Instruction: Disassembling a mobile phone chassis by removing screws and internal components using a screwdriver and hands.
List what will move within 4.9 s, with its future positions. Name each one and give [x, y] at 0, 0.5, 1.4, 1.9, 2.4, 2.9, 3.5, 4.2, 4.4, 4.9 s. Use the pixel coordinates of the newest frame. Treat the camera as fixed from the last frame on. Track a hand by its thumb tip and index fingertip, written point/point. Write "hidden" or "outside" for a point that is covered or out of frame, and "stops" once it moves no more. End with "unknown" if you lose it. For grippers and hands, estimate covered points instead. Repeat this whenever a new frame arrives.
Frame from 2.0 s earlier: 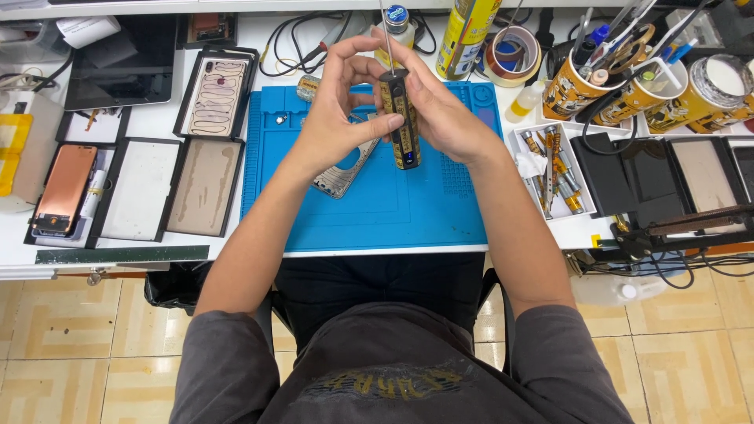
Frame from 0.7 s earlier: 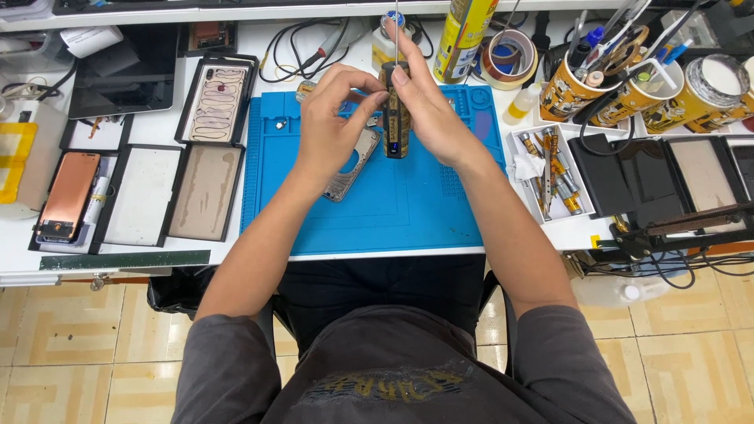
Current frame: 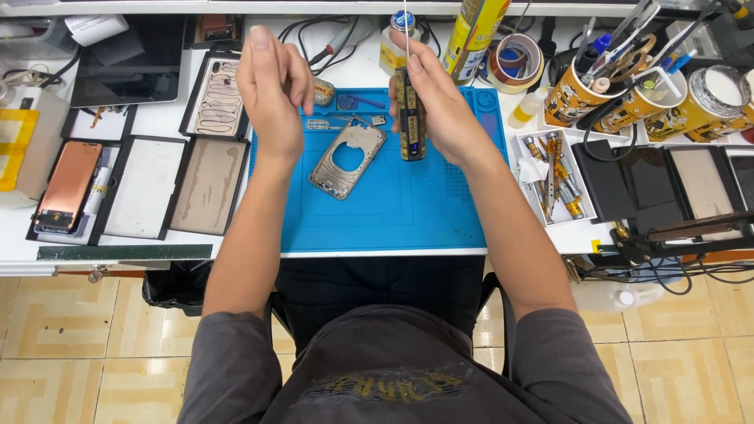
black and gold electric screwdriver: [409, 114] [423, 113] [431, 105] [446, 97] [398, 108] [391, 109] [388, 113] stops
silver phone chassis with round cutout: [346, 159] [346, 159] [376, 90] [380, 105] [343, 69] stops
left hand: [264, 41]/[289, 80] [391, 162]/[394, 161] [385, 126]/[360, 66] [346, 64]/[411, 66] [315, 41]/[365, 32] [314, 41]/[369, 26] [313, 40]/[371, 31] [312, 39]/[368, 24] stops
right hand: [409, 61]/[390, 33] [407, 63]/[394, 48] [393, 85]/[412, 74] [411, 70]/[430, 56] [375, 117]/[363, 61] [372, 113]/[352, 66] [370, 114]/[348, 71] [370, 114]/[349, 69] [368, 117]/[345, 72] [368, 120]/[348, 73]

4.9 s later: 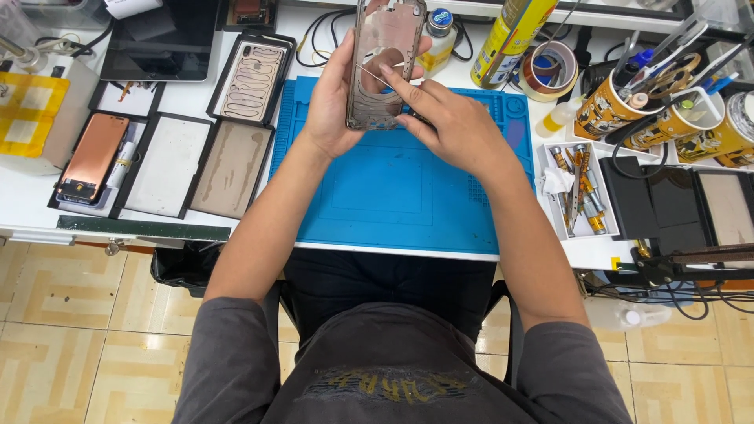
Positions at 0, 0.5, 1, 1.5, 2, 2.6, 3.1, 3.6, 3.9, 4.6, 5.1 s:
right hand: [400, 119]/[387, 70] [401, 119]/[388, 68] [402, 119]/[385, 69] [402, 119]/[386, 69] [402, 122]/[384, 73] [400, 119]/[387, 69] [401, 118]/[387, 68] [401, 118]/[387, 67] [400, 125]/[383, 77] [398, 126]/[380, 79] [399, 129]/[381, 84]

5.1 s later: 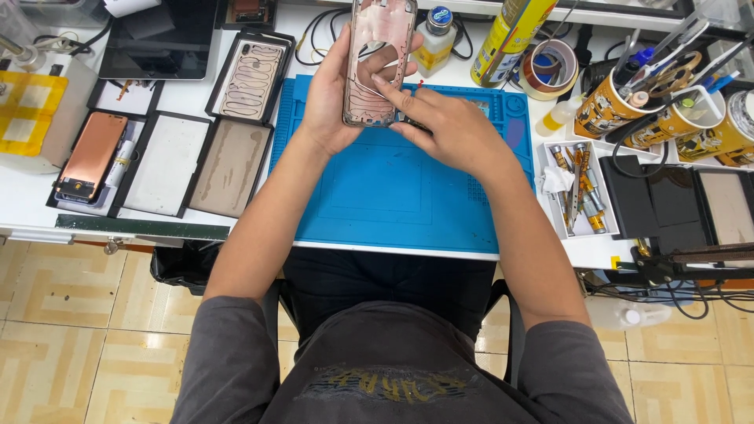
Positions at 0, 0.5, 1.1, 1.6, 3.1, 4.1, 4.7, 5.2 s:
black and gold electric screwdriver: [418, 124] [416, 126] [412, 131] [409, 134] stops
silver phone chassis with round cutout: [379, 59] [376, 57] [370, 58] [365, 54] [355, 50] [351, 46] [346, 44] [343, 41]
left hand: [350, 30]/[404, 19] [342, 27]/[399, 14] [337, 27]/[396, 15] [333, 26]/[389, 14] [323, 22]/[375, 7] [318, 20]/[372, 5] [312, 16]/[366, 0] [308, 14]/outside
right hand: [397, 128]/[379, 83] [396, 132]/[375, 85] [392, 135]/[370, 93] [389, 139]/[364, 100] [386, 147]/[360, 113] stops

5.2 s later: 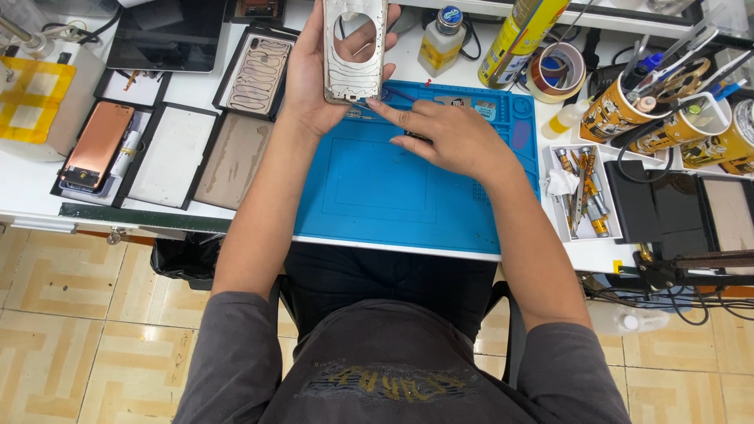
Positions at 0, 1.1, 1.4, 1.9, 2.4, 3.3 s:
left hand: [322, 7]/outside [328, 16]/[383, 7] stops

